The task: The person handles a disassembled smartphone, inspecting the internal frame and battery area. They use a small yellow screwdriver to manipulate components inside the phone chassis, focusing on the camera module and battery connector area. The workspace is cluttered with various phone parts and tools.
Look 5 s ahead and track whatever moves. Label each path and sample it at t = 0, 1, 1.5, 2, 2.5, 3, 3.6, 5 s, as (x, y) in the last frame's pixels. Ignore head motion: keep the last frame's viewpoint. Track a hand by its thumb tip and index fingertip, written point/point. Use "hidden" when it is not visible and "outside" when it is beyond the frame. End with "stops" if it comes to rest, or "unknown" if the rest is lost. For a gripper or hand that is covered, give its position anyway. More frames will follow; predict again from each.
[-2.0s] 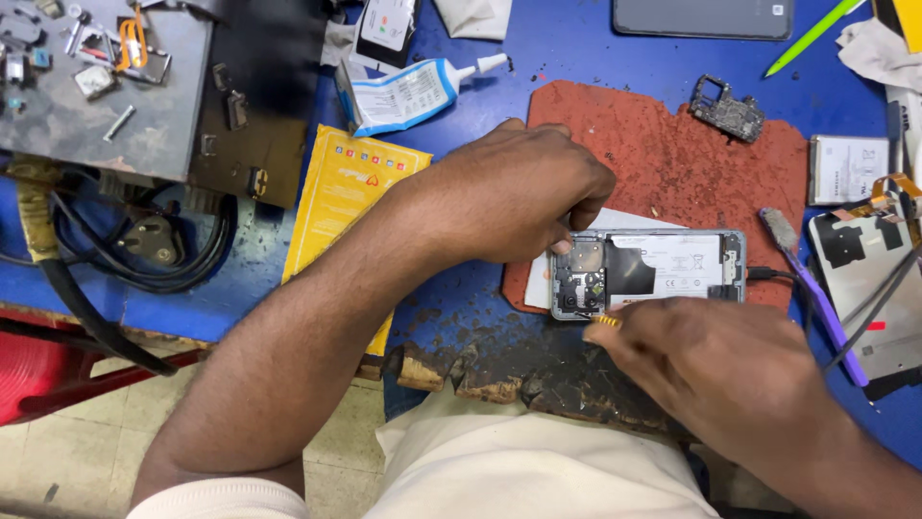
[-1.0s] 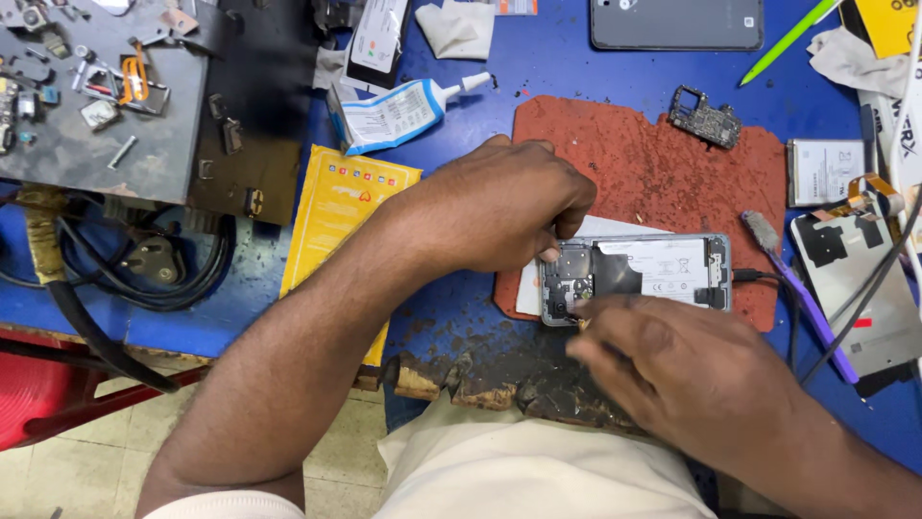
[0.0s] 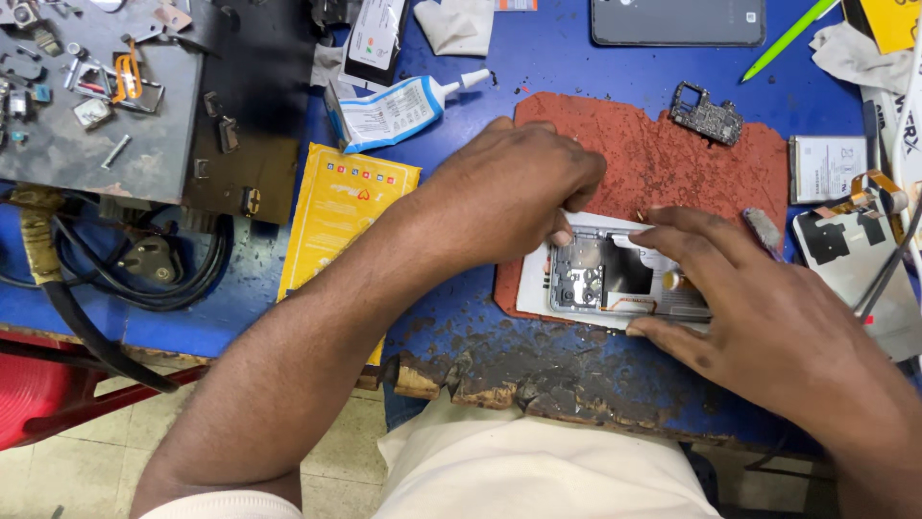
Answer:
yellow precision screwdriver: hidden (690, 147) (697, 146) (744, 153) (734, 171) (641, 287) (589, 293) hidden
left hand: (569, 232)/(564, 207) (585, 114)/(579, 97) (578, 145)/(593, 128) (605, 185)/(598, 165) (608, 196)/(596, 175) (574, 114)/(592, 102) (572, 106)/(585, 100) (598, 149)/(604, 125)
right hand: (642, 326)/(651, 231) (670, 149)/(723, 115) (685, 146)/(736, 125) (728, 161)/(789, 141) (704, 171)/(780, 150) (632, 310)/(661, 280) (597, 321)/(623, 287) (589, 327)/(593, 291)

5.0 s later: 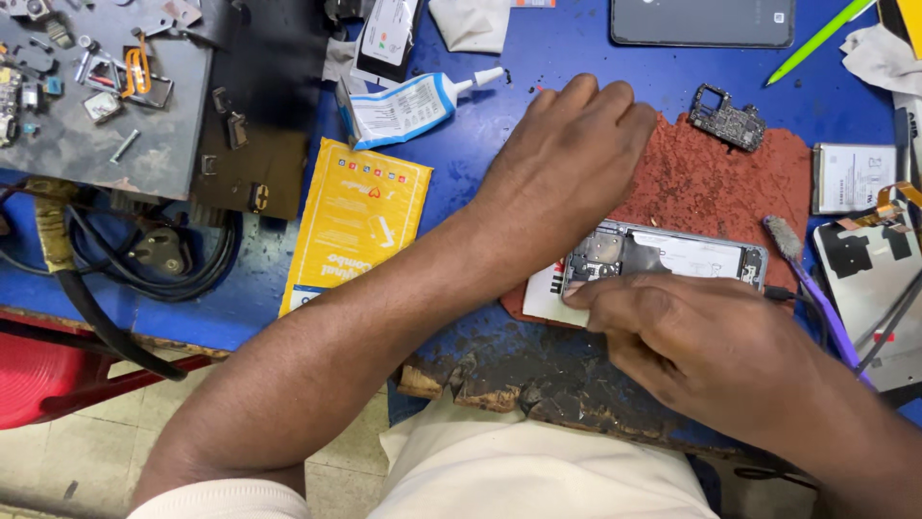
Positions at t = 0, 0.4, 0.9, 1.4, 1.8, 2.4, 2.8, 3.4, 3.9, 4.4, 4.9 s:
yellow precision screwdriver: hidden hidden (826, 213) (797, 223) (670, 268) (618, 271) (637, 263) (612, 264) (614, 265) (815, 207) (825, 217)
left hand: (620, 161)/(628, 137) (634, 160)/(639, 137) (653, 198)/(673, 126) (647, 203)/(680, 129) (633, 83)/(629, 53) (613, 113)/(618, 83) (609, 170)/(613, 161) (613, 168)/(614, 151) (622, 162)/(619, 150) (649, 151)/(650, 114) (649, 198)/(667, 119)
right hand: (604, 342)/(610, 307) (601, 320)/(613, 288) (772, 207)/(817, 187) (734, 211)/(818, 194) (640, 280)/(673, 273) (621, 289)/(641, 263) (618, 287)/(633, 264) (618, 292)/(631, 253) (616, 286)/(642, 251) (776, 195)/(832, 158) (765, 207)/(795, 182)

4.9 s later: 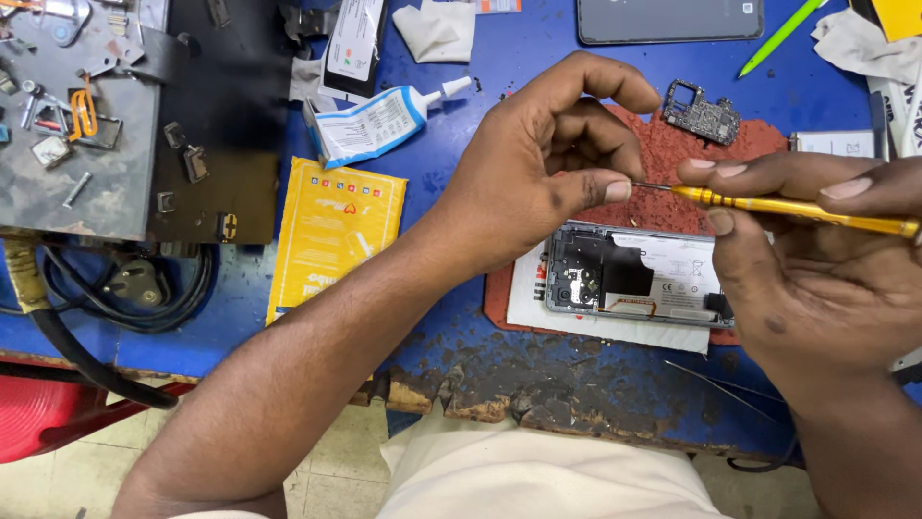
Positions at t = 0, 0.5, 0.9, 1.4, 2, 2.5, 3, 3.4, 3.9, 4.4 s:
yellow precision screwdriver: (792, 209) (765, 218) (760, 203) (649, 238) (618, 228) (621, 223) (617, 222) (620, 229) (613, 230) (775, 186)
left hand: (624, 195)/(636, 116) (619, 192)/(638, 108) (624, 200)/(643, 113) (585, 74)/(580, 44) (583, 78)/(577, 51) (563, 181)/(564, 175) (560, 173)/(568, 164) (577, 156)/(563, 140) (553, 138)/(566, 125) (619, 189)/(603, 168)
right hand: (734, 201)/(761, 175) (715, 209)/(798, 199) (707, 201)/(783, 173) (618, 246)/(663, 220) (590, 245)/(624, 208) (588, 241)/(622, 211) (590, 239)/(622, 200) (588, 239)/(618, 213) (594, 236)/(620, 196) (711, 180)/(726, 162)

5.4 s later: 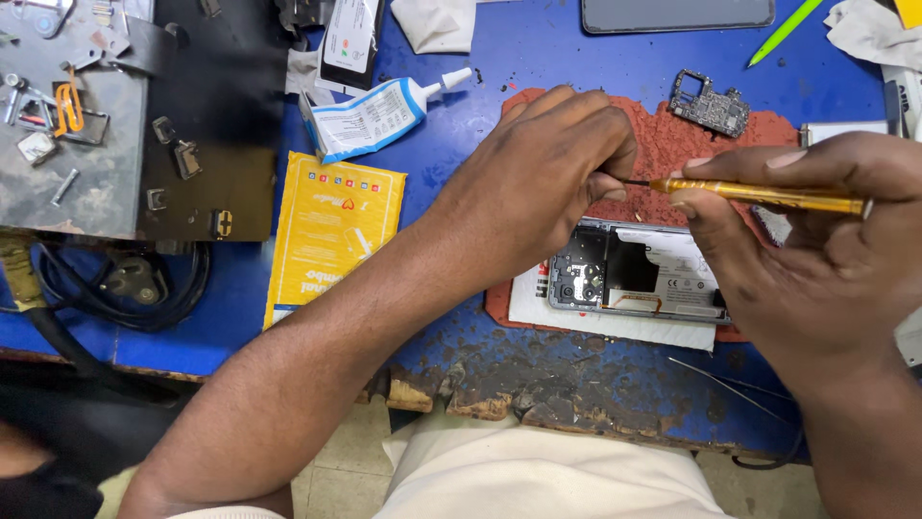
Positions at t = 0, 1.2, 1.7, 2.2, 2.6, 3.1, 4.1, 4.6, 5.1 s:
yellow precision screwdriver: (755, 195) (595, 276) (575, 277) (586, 276) (594, 275) (755, 210) (761, 212) (779, 203) (819, 191)
left hand: (615, 189)/(604, 166) (607, 91)/(565, 106) (559, 148)/(570, 144) (563, 172)/(571, 162) (574, 161)/(585, 141) (602, 151)/(610, 102) (620, 190)/(626, 90) (618, 194)/(637, 77) (667, 275)/(707, 92)
right hand: (699, 194)/(791, 166) (586, 300)/(609, 261) (578, 298)/(601, 270) (580, 295)/(601, 270) (583, 299)/(604, 277) (685, 221)/(711, 189) (713, 209)/(798, 193) (730, 206)/(827, 186) (760, 206)/(887, 148)

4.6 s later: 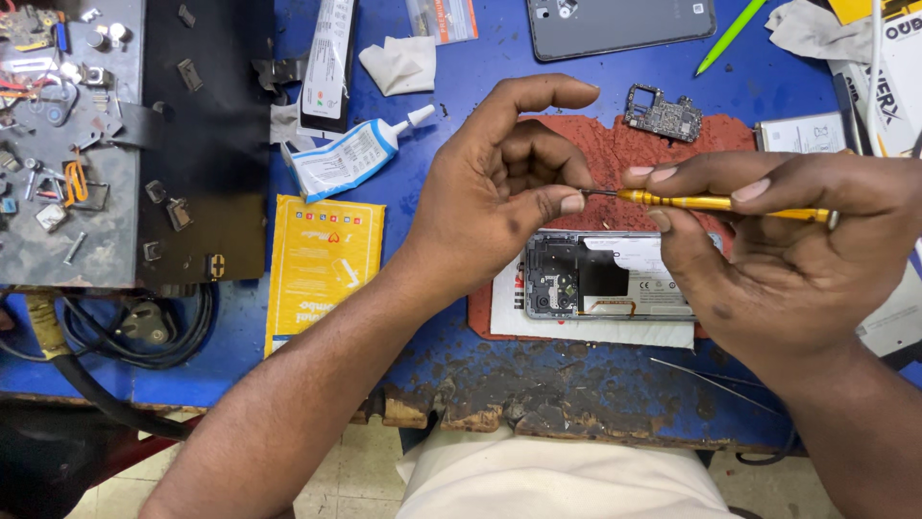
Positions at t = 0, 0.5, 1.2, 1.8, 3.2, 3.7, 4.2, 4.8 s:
yellow precision screwdriver: (717, 203) (752, 189) (786, 322) (746, 325) (684, 318) (692, 316) (833, 296) (784, 299)
opened smartphone with exposed battery: (622, 275) (622, 275) (596, 263) (585, 261) stops
left hand: (579, 206)/(579, 99) (626, 279)/(634, 110) (586, 316)/(655, 224) (605, 313)/(655, 283) (536, 180)/(544, 175) (542, 169)/(534, 157) (635, 258)/(648, 207) (637, 269)/(653, 209)
right hand: (677, 210)/(754, 185) (706, 207)/(800, 146) (745, 322)/(795, 317) (706, 334)/(736, 331) (689, 334)/(709, 315) (696, 339)/(718, 316) (777, 281)/(881, 284) (746, 295)/(828, 283)

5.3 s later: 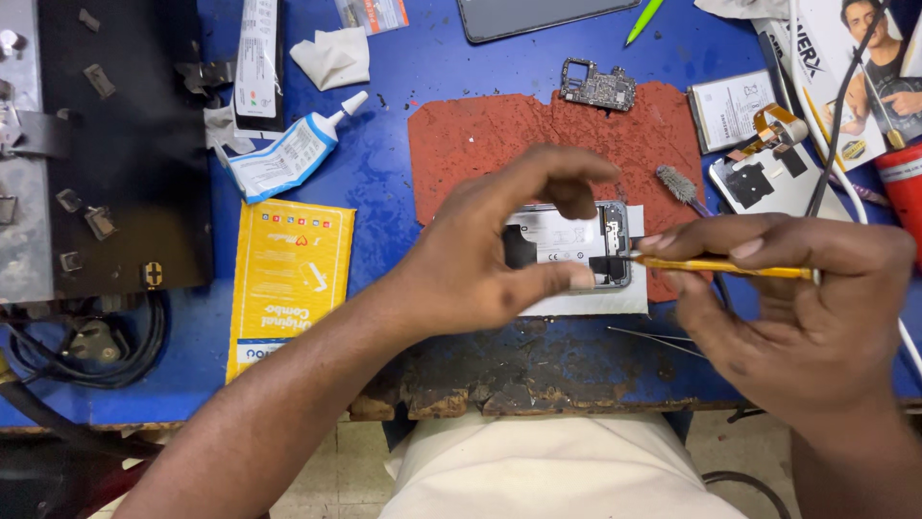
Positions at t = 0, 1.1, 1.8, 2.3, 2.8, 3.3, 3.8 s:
yellow precision screwdriver: (720, 267) (688, 252) (678, 243) (672, 254) (680, 247) (712, 262) (700, 252)
left hand: (581, 274)/(594, 177) (471, 164)/(472, 153) (478, 158)/(479, 137) (571, 240)/(591, 200) (574, 240)/(585, 189) (578, 241)/(585, 178) (582, 253)/(599, 170)
right hand: (680, 269)/(739, 249) (657, 268)/(689, 236) (643, 260)/(681, 231) (645, 269)/(673, 230) (653, 258)/(686, 222) (675, 266)/(750, 240) (660, 256)/(729, 222)

